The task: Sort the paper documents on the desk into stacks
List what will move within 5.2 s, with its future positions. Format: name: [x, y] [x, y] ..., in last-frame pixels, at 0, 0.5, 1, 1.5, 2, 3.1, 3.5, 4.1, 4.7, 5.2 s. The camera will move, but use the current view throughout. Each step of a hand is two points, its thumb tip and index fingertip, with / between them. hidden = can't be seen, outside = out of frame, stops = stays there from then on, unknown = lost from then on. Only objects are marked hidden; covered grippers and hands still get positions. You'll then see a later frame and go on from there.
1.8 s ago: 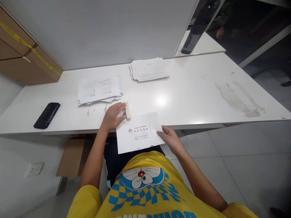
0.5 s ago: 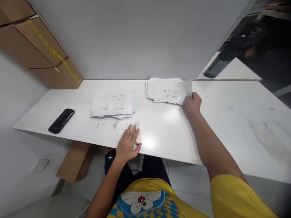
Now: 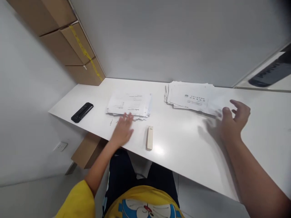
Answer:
cream stapler: [150, 138] [150, 138] [150, 138] [150, 138] [150, 138] [150, 138] [151, 135] [151, 134] [151, 132] [149, 137]
white printed forms with bold headings: [127, 103] [130, 129] [124, 193] [168, 170] [162, 167] [173, 176] [178, 176] [175, 178] [177, 170] [202, 134]
left hand: [132, 126]/[132, 112] [117, 138]/[122, 134] [113, 169]/[125, 151] [118, 167]/[134, 156] [135, 163]/[139, 153] [129, 146]/[133, 140] [157, 153]/[164, 141] [154, 149]/[160, 137] [153, 148]/[158, 137] [140, 125]/[141, 113]
right hand: [221, 109]/[226, 100] [181, 127]/[177, 125] [141, 186]/[141, 163] [185, 178]/[188, 161] [180, 183]/[186, 163] [194, 179]/[196, 166] [199, 180]/[206, 166] [197, 181]/[196, 170] [197, 175]/[197, 166] [231, 138]/[231, 129]

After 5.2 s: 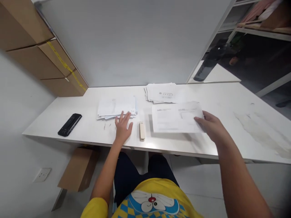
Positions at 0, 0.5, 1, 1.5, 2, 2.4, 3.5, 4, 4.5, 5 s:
white printed forms with bold headings: [177, 117] [170, 94] [167, 93] stops
white papers with faint print and round stamp: [116, 106] [116, 106] [116, 106] [116, 105] [115, 109] [115, 109] [149, 133] [180, 148] [187, 135] [161, 161]
left hand: [133, 122]/[132, 112] [129, 118]/[127, 112] [126, 117]/[124, 110] [118, 112]/[120, 110] [116, 112]/[116, 109] [126, 114]/[122, 108] [158, 159]/[168, 152] [156, 145]/[147, 133] [169, 147]/[165, 138] [140, 161]/[143, 161]
right hand: [194, 115]/[192, 110] [175, 98]/[174, 98] [170, 103]/[170, 103] [165, 103]/[164, 100] [133, 114]/[129, 110] [134, 114]/[130, 113] [167, 142]/[164, 138] [193, 141]/[198, 135] [199, 140]/[202, 136] [181, 157]/[178, 154]

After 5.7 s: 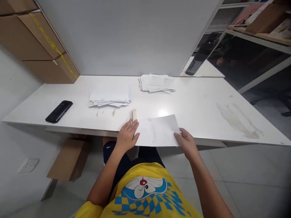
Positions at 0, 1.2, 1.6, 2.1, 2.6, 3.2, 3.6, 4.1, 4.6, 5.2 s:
white papers with faint print and round stamp: [157, 131] [163, 84] [159, 82] stops
white papers with small round stamp: hidden [109, 95] [107, 96] [132, 130] [139, 134] [142, 135] [141, 134] [153, 123] [148, 121] [146, 137]
white papers with lines and QR code: hidden hidden hidden hidden hidden [112, 127] [116, 130] [102, 98] [107, 96] [107, 96]
left hand: [137, 132]/[140, 122] [117, 99]/[116, 98] [109, 99]/[111, 100] [136, 148]/[143, 144] [118, 142]/[121, 137] [120, 140]/[122, 147] [119, 137]/[120, 141] [87, 106]/[91, 111] [127, 120]/[123, 109] [125, 137]/[125, 131]
right hand: [174, 132]/[174, 130] [177, 87]/[181, 81] [171, 99]/[167, 99] [143, 133]/[143, 130] [154, 136]/[151, 133] [159, 132]/[157, 132] [158, 132]/[157, 134] [169, 124]/[168, 125] [166, 121]/[165, 121] [164, 138]/[162, 131]

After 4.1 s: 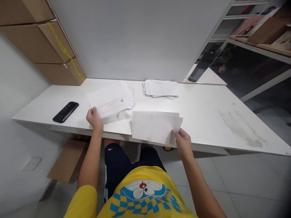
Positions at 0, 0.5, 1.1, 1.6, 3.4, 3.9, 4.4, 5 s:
white papers with small round stamp: [156, 127] [152, 125] [149, 141] [159, 140] [165, 91] stops
white papers with lines and QR code: [108, 101] [114, 99] [114, 99] [114, 99] [112, 97] [119, 98] [123, 98] [126, 102]
left hand: [94, 108]/[98, 112] [132, 123]/[128, 112] [129, 140]/[129, 133] [135, 136]/[138, 127] [100, 108]/[103, 108] [105, 108]/[108, 107] [115, 111]/[118, 111] [120, 111]/[123, 111]
right hand: [173, 130]/[171, 130] [170, 126]/[169, 126] [167, 142]/[165, 135] [176, 140]/[176, 133] [148, 95]/[148, 92] [134, 100]/[132, 102] [143, 93]/[143, 95] [138, 100]/[140, 97]

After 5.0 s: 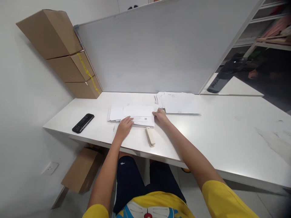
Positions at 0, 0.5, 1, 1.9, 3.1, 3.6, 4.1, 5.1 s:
white papers with lines and QR code: [138, 115] [139, 113] [135, 113] [139, 112] [141, 112] [140, 110] [145, 108] [173, 145]
left hand: [132, 123]/[135, 124] [131, 123]/[134, 123] [125, 119]/[120, 112] [123, 118]/[119, 113] [125, 120]/[124, 122] [125, 120]/[123, 123] [124, 119]/[125, 122] [161, 137]/[162, 130]
right hand: [151, 112]/[153, 109] [150, 116]/[149, 112] [147, 112]/[146, 108] [153, 110]/[153, 108] [155, 109]/[156, 109] [153, 111]/[154, 110] [161, 109]/[159, 106] [185, 142]/[183, 142]

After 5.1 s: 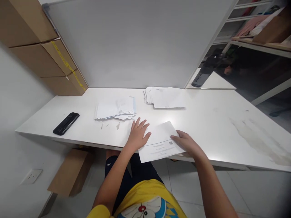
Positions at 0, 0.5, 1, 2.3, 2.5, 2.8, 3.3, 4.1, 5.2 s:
white papers with lines and QR code: [160, 142] [160, 136] [168, 100] [170, 97] stops
white papers with faint gray print: [116, 107] [116, 107] [116, 107] [132, 114] [134, 112] [142, 108] [145, 105] [143, 109] [142, 107]
left hand: [150, 135]/[150, 128] [146, 133]/[146, 125] [147, 133]/[148, 129] [131, 123]/[133, 122] [131, 122]/[133, 120] [125, 117]/[123, 111] [121, 117]/[121, 112] [127, 119]/[120, 108] [122, 117]/[123, 116]
right hand: [172, 138]/[169, 138] [168, 122]/[166, 121] [172, 102]/[171, 106] [147, 114]/[146, 111] [149, 116]/[149, 108] [157, 111]/[157, 109] [160, 109]/[161, 108] [157, 110]/[156, 109] [154, 110]/[154, 109]

